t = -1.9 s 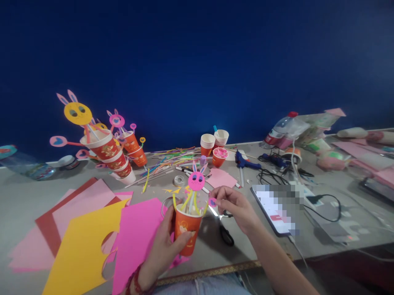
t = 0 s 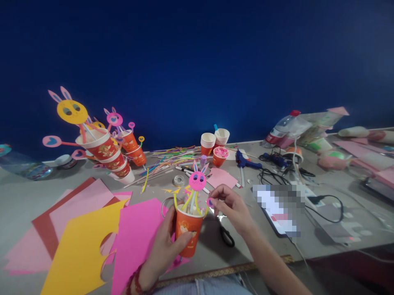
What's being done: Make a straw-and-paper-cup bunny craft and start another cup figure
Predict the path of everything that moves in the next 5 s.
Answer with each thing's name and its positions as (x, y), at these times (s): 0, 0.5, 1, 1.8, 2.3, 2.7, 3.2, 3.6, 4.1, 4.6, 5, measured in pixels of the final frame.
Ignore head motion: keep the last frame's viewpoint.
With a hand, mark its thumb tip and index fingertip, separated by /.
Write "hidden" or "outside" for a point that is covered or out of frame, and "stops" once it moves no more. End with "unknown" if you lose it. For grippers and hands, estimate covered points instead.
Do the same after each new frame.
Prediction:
orange paper cup with pink bunny head and yellow straw arms: (188, 228) (188, 230) (188, 230) (188, 231) (188, 231) (189, 231) (188, 231) (168, 214) (168, 212) (171, 207) (171, 206)
small pink paper circle with blue heart: (211, 202) (211, 203) (211, 204) (212, 203) (212, 203) (213, 203) (212, 203) (183, 189) (182, 189) (185, 191) (185, 192)
left hand: (191, 229)/(182, 200) (191, 231)/(182, 201) (190, 233)/(180, 202) (190, 232)/(179, 201) (191, 233)/(180, 202) (192, 233)/(180, 202) (191, 233)/(179, 202) (172, 212)/(166, 197) (168, 210)/(154, 194) (165, 206)/(157, 193) (177, 217)/(178, 214)
right hand: (209, 198)/(212, 200) (208, 202)/(211, 207) (208, 204)/(213, 208) (208, 202)/(212, 207) (208, 203)/(211, 207) (208, 203)/(211, 206) (206, 204)/(210, 207) (206, 208)/(203, 210) (206, 210)/(203, 211) (199, 207)/(202, 209) (199, 212)/(203, 212)

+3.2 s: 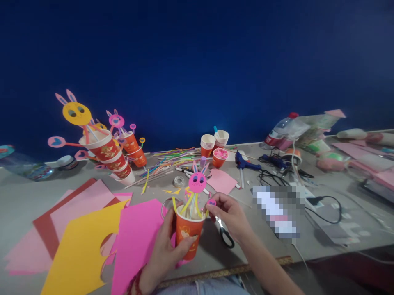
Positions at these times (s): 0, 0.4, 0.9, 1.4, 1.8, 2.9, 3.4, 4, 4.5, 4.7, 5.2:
orange paper cup with pink bunny head and yellow straw arms: (188, 231) (169, 214) (169, 212) (171, 208) stops
small pink paper circle with blue heart: (212, 203) (184, 189) stops
small pink paper circle with blue heart: hidden hidden (202, 211) (200, 212) (198, 215) (192, 217) stops
left hand: (191, 233)/(179, 202) (172, 212)/(167, 198) (168, 210)/(155, 195) (166, 207)/(158, 193) (178, 217)/(178, 214) (188, 222)/(192, 226) (188, 223)/(193, 228) (189, 221)/(192, 229) stops
right hand: (206, 204)/(210, 207) (206, 209)/(204, 211) (206, 211)/(203, 212) (199, 208)/(202, 209) (199, 212)/(203, 213) (197, 219)/(192, 219) (198, 218)/(194, 219) (198, 218)/(193, 220) stops

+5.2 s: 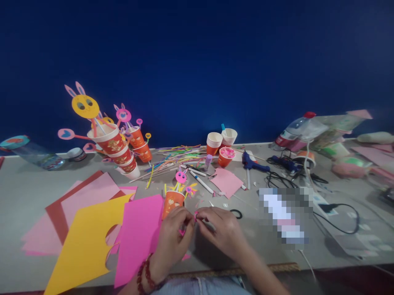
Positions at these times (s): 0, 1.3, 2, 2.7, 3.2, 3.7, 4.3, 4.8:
orange paper cup with pink bunny head and yellow straw arms: (174, 202) (174, 202) (174, 202) (174, 202) (174, 202) (174, 202) (174, 204) (181, 215)
small pink paper circle with blue heart: (188, 189) (188, 189) (188, 189) (188, 189) (188, 189) (188, 189) (189, 190) (203, 196)
small pink paper circle with blue heart: (195, 216) (196, 215) (195, 219) (192, 213) (189, 215) (190, 220) (203, 205) (213, 197)
left hand: (191, 218)/(192, 227) (191, 220)/(195, 227) (190, 220)/(192, 227) (186, 214)/(185, 225) (190, 220)/(187, 225) (195, 225)/(192, 233) (176, 201)/(163, 184) (182, 215)/(172, 191)
right hand: (201, 218)/(197, 221) (197, 220)/(196, 221) (199, 219)/(198, 222) (212, 203)/(214, 211) (206, 210)/(200, 210) (192, 215)/(197, 219) (206, 203)/(209, 209) (217, 194)/(220, 200)

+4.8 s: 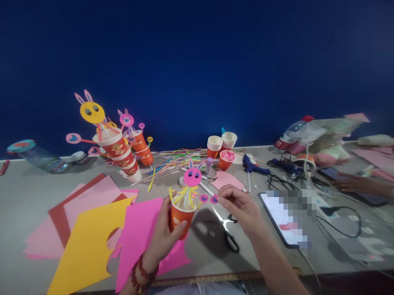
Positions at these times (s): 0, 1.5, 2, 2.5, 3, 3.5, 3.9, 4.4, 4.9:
orange paper cup with pink bunny head and yellow straw arms: (182, 217) (200, 247) (199, 253) (196, 249) (196, 248) (194, 245) (193, 236) (192, 230) (194, 229)
small pink paper circle with blue heart: (204, 198) (229, 227) (230, 236) (224, 227) (222, 227) (218, 217) (213, 208) (214, 211) (216, 212)
small pink paper circle with blue heart: (214, 199) (200, 198) (194, 205) (189, 206) (188, 207) (183, 205) (178, 202) stops
left hand: (183, 217)/(173, 194) (198, 234)/(201, 222) (193, 218)/(198, 229) (189, 212)/(193, 221) (187, 211)/(192, 208) (183, 210)/(188, 208) (177, 206)/(183, 207) (178, 217)/(183, 211) (176, 203)/(181, 202)
right hand: (218, 196)/(221, 202) (201, 197)/(205, 197) (195, 199)/(200, 201) (190, 202)/(197, 204) (189, 202)/(194, 204) (192, 191)/(190, 203) (210, 216)/(197, 210) (187, 237)/(187, 210) (186, 236)/(189, 209)

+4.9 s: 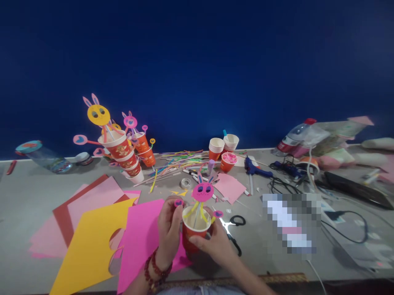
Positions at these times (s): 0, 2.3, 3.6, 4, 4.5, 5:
small pink paper circle with blue heart: (218, 214) (219, 230) (215, 210) (216, 209) (213, 208) (212, 206)
small pink paper circle with blue heart: (179, 202) (182, 225) (178, 202) (179, 200) (177, 202) (176, 199)
left hand: (178, 205)/(183, 204) (181, 225)/(181, 221) (179, 204)/(179, 204) (179, 205)/(178, 204) (177, 203)/(176, 202) unknown
right hand: (188, 238)/(191, 211) (193, 248)/(195, 214) (190, 235)/(194, 210) (190, 234)/(193, 210) stops

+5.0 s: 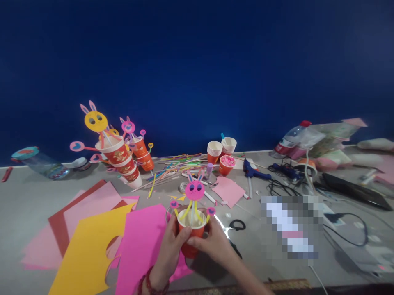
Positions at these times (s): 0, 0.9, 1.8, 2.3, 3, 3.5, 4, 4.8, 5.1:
orange paper cup with pink bunny head and yellow straw arms: (191, 232) (189, 233) (189, 231) (189, 231) (188, 228) (192, 220) (190, 222) (179, 207) (181, 207)
small pink paper circle with blue heart: (211, 211) (213, 217) (212, 213) (211, 211) (204, 204) (205, 191) (205, 192) (182, 182) (186, 180)
small pink paper circle with blue heart: (174, 204) (169, 214) (170, 212) (170, 210) (167, 206) (174, 194) (172, 194) (159, 195) (161, 192)
right hand: (186, 239)/(189, 216) (210, 217)/(210, 223) (209, 213)/(210, 218) (207, 213)/(209, 215) (196, 229)/(198, 208) (193, 222)/(190, 211) (195, 224)/(190, 208) (194, 228)/(195, 234) (188, 230)/(190, 238)

